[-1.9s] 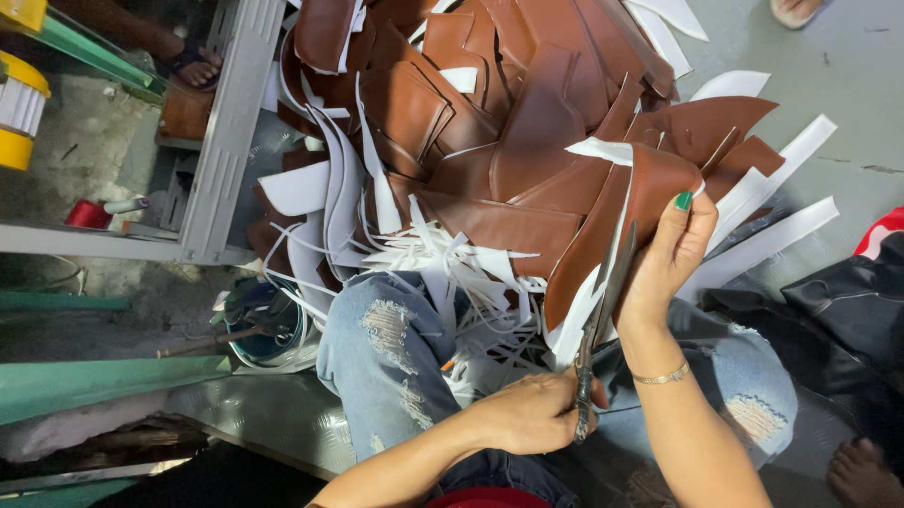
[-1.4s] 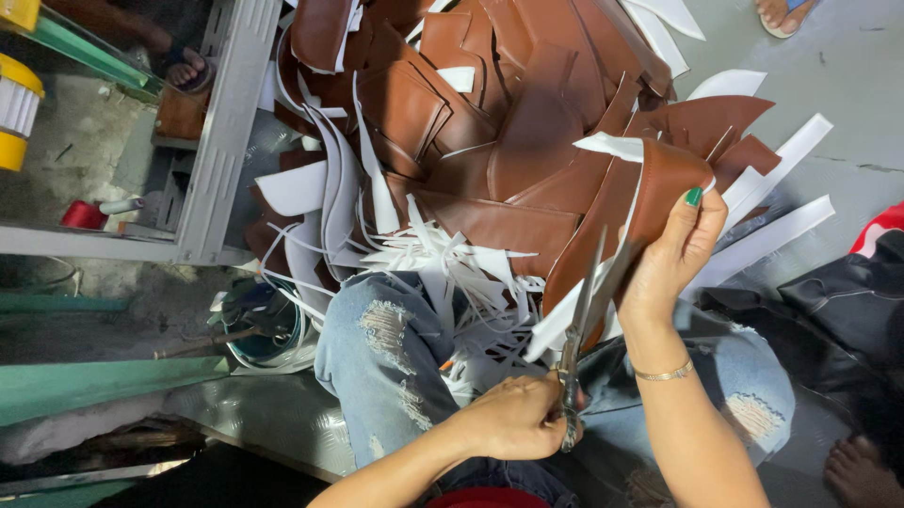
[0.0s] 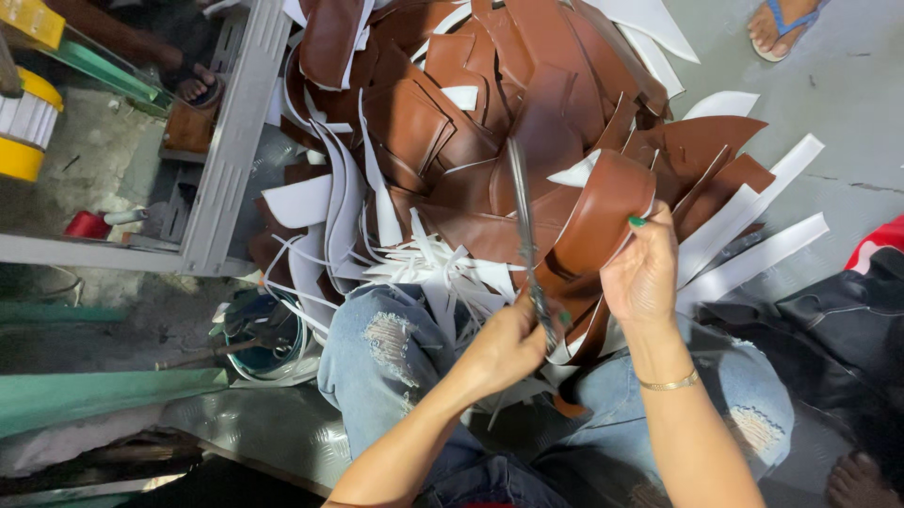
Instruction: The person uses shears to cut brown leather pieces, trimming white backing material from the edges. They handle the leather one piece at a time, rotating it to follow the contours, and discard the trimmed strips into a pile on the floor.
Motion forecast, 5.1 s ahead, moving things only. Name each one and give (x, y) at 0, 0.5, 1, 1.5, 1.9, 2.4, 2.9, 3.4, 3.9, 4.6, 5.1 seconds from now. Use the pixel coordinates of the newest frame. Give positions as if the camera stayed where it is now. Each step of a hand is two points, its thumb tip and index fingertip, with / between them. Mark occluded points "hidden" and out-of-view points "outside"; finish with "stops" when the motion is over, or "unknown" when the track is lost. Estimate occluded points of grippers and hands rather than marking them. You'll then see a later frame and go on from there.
metal shears: (531, 268) (504, 241) (509, 309) (536, 321) (490, 253) (544, 284) (530, 249) (397, 129) (406, 136) (589, 291) (606, 286)
long brown leather piece with white backing: (596, 226) (606, 217) (664, 212) (634, 229) (603, 255) (600, 302) (592, 219) (550, 217) (548, 218) (642, 257) (638, 263)
left hand: (560, 325)/(558, 326) (559, 298)/(552, 285) (518, 364)/(518, 336) (540, 398)/(550, 387) (534, 324)/(542, 316) (574, 358)/(581, 341) (563, 271)/(571, 262) (442, 138)/(464, 139) (460, 150)/(481, 154) (570, 367)/(583, 354) (602, 371)/(605, 358)
right hand: (641, 222)/(638, 203) (617, 246)/(616, 183) (667, 208)/(649, 190) (646, 225)/(628, 211) (614, 257)/(598, 229) (614, 215)/(605, 197) (699, 172)/(701, 153) (544, 157)/(549, 150) (525, 153)/(529, 151) (678, 208)/(683, 191) (663, 221)/(669, 205)

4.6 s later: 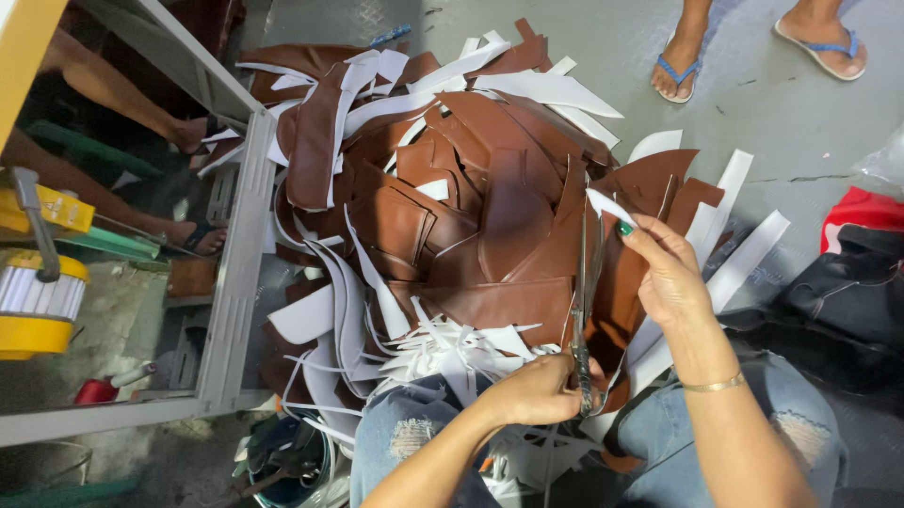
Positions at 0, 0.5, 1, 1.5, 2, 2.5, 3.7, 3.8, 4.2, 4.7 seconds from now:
metal shears: (581, 322) (593, 313) (598, 306) (604, 305) (591, 295) (581, 293) (417, 255) (420, 257) (415, 285) (537, 438)
long brown leather piece with white backing: (616, 282) (614, 288) (618, 290) (623, 293) (618, 297) (616, 298) (504, 280) (513, 282) (529, 274) (559, 278)
left hand: (585, 395)/(593, 382) (612, 389)/(613, 378) (609, 392)/(622, 390) (617, 392)/(619, 401) (618, 376)/(625, 384) (610, 373)/(621, 377) (473, 247)/(492, 258) (475, 253)/(493, 258) (482, 293)/(493, 290) outside/(577, 498)
right hand: (631, 235)/(630, 222) (622, 248)/(622, 235) (623, 247)/(623, 234) (628, 246)/(628, 232) (617, 252)/(615, 241) (608, 263)/(602, 250) (532, 317)/(509, 332) (532, 300)/(503, 318) (556, 257)/(555, 251) (575, 281)/(580, 228)

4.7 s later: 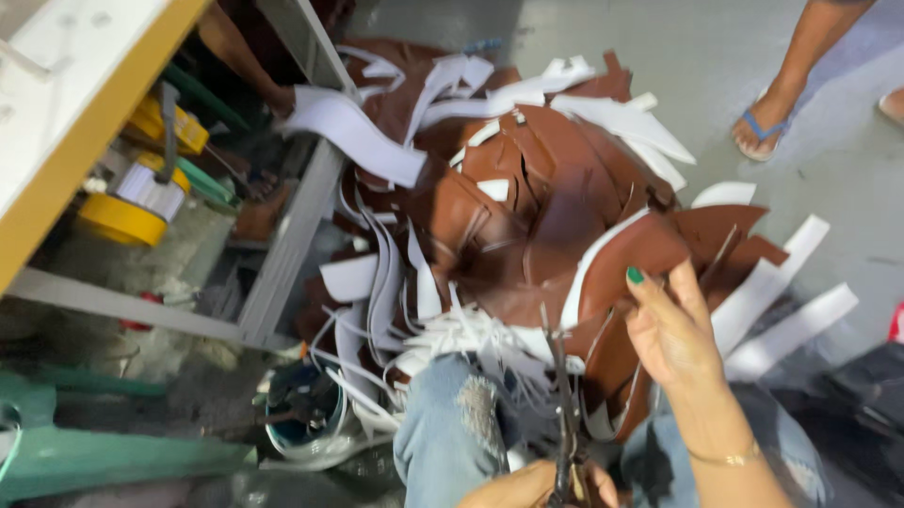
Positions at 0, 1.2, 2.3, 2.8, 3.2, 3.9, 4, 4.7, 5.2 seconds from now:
metal shears: (568, 416) (585, 386) (586, 388) (585, 387) (584, 389) (576, 389) (577, 390) (579, 394) (578, 404)
long brown leather piece with white backing: (621, 268) (614, 255) (614, 255) (614, 255) (618, 255) (610, 263) (611, 264) (618, 268) (642, 247)
left hand: (569, 502)/(597, 480) (527, 495)/(614, 495) (528, 493)/(607, 499) (556, 497)/(607, 499) (572, 500)/(601, 502) (544, 489)/(594, 502) (549, 489)/(591, 504) (565, 500)/outside outside
right hand: (638, 272)/(653, 223) (621, 271)/(620, 229) (620, 272)/(621, 228) (613, 277)/(618, 235) (615, 276)/(626, 227) (612, 296)/(609, 235) (613, 296)/(608, 236) (618, 314)/(616, 231) (647, 280)/(644, 212)

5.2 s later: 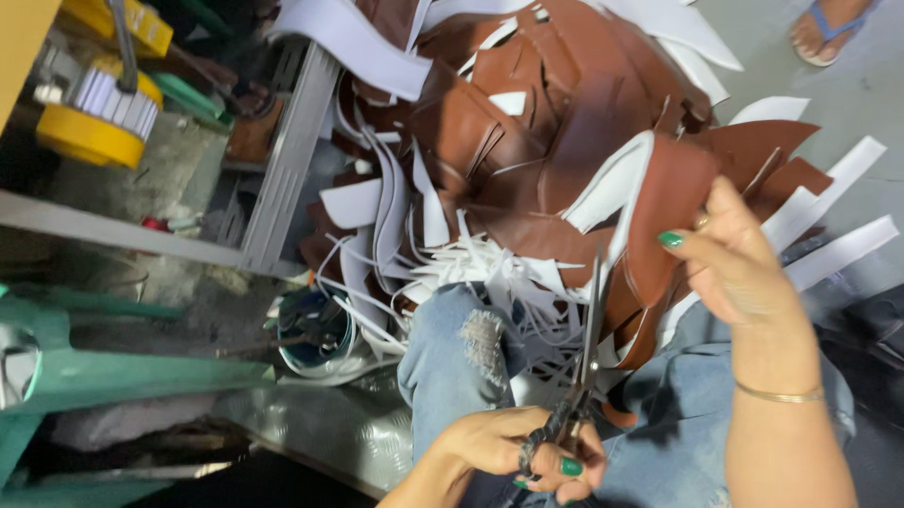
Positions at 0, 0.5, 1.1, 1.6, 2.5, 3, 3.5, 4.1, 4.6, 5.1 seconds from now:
metal shears: (586, 370) (427, 308) (584, 351) (584, 345) (587, 340) (590, 379) (594, 368) (597, 361) (594, 334) (588, 317)
long brown leather piece with white backing: (667, 205) (660, 191) (631, 206) (619, 221) (617, 228) (634, 264) (627, 238) (628, 240) (621, 243) (617, 251)
left hand: (566, 477)/(582, 478) (483, 449)/(498, 427) (562, 468)/(591, 469) (551, 465)/(585, 478) (573, 460)/(601, 469) (574, 484)/(597, 489) (577, 470)/(605, 477) (586, 463)/(601, 480) (583, 442)/(608, 452) (574, 422)/(607, 424)
right hand: (671, 242)/(673, 164) (666, 228)/(664, 147) (637, 259)/(632, 169) (626, 279)/(615, 181) (626, 285)/(611, 183) (652, 194)/(612, 199) (629, 206)/(626, 176) (635, 203)/(628, 175) (620, 211)/(615, 184) (627, 212)/(611, 195)

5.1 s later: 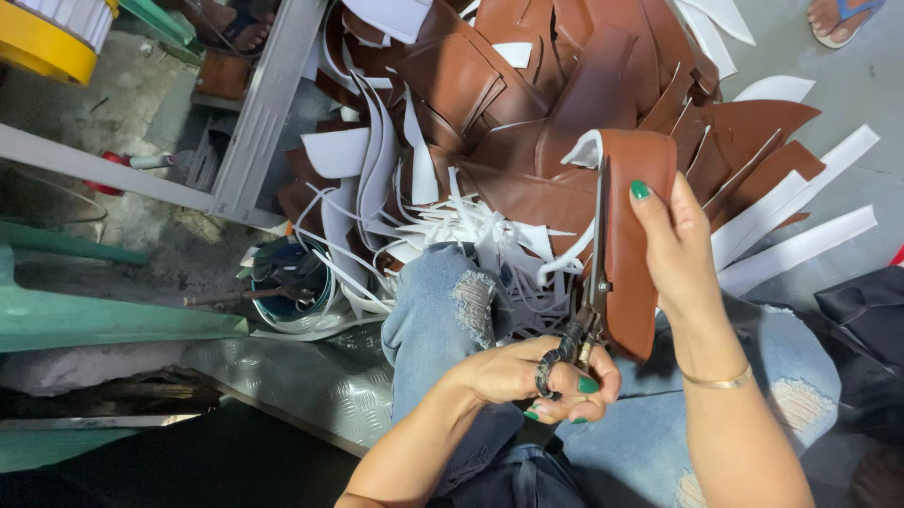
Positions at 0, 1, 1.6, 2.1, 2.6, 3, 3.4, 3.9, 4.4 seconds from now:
metal shears: (595, 292) (590, 350) (594, 337) (596, 326) (596, 310) (588, 330) (591, 338) (595, 337) (604, 322)
long brown leather piece with white backing: (630, 226) (647, 236) (645, 235) (643, 238) (638, 236) (641, 254) (675, 149) (673, 168) (663, 161)
left hand: (573, 396)/(605, 400) (545, 441)/(569, 443) (567, 443)/(591, 449) (567, 435)/(594, 437) (572, 417)/(600, 419) (560, 428)/(584, 425) (560, 437)/(589, 437) (580, 436)/(595, 436) (575, 431)/(609, 427)
right hand: (647, 185)/(629, 166) (680, 159)/(674, 137) (671, 168)/(666, 152) (664, 173)/(655, 154) (654, 182)/(645, 162) (679, 181)/(618, 179) (667, 176)/(673, 152) (678, 175)/(682, 148) (666, 181)/(673, 153)

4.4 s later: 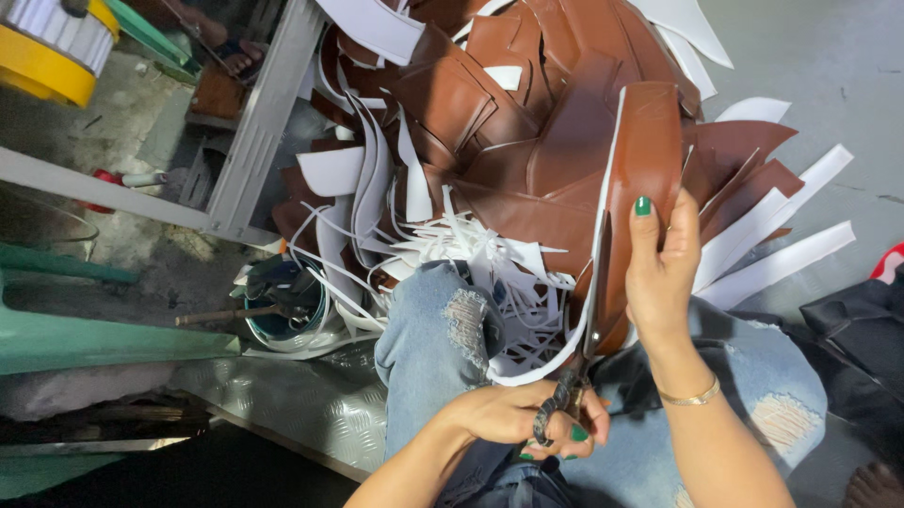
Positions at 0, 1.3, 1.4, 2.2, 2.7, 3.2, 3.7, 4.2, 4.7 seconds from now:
metal shears: (589, 339) (569, 344) (572, 343) (587, 343) (588, 320) (573, 299) (571, 287) (589, 324) (592, 313)
long brown leather piece with white backing: (641, 183) (654, 169) (642, 166) (642, 177) (622, 189) (601, 196) (596, 197) (633, 209) (618, 218)
left hand: (562, 448)/(596, 443) (552, 438)/(568, 431) (554, 436)/(567, 424) (570, 448)/(588, 455) (569, 427)/(598, 428) (566, 397)/(591, 402) (561, 390)/(595, 391) (571, 430)/(594, 430) (571, 425)/(611, 417)
right hand: (644, 203)/(650, 176) (641, 199)/(631, 180) (630, 203)/(629, 180) (640, 203)/(634, 178) (630, 210)/(614, 189) (605, 224)/(591, 214) (600, 231)/(587, 220) (641, 211)/(624, 190) (627, 215)/(612, 202)

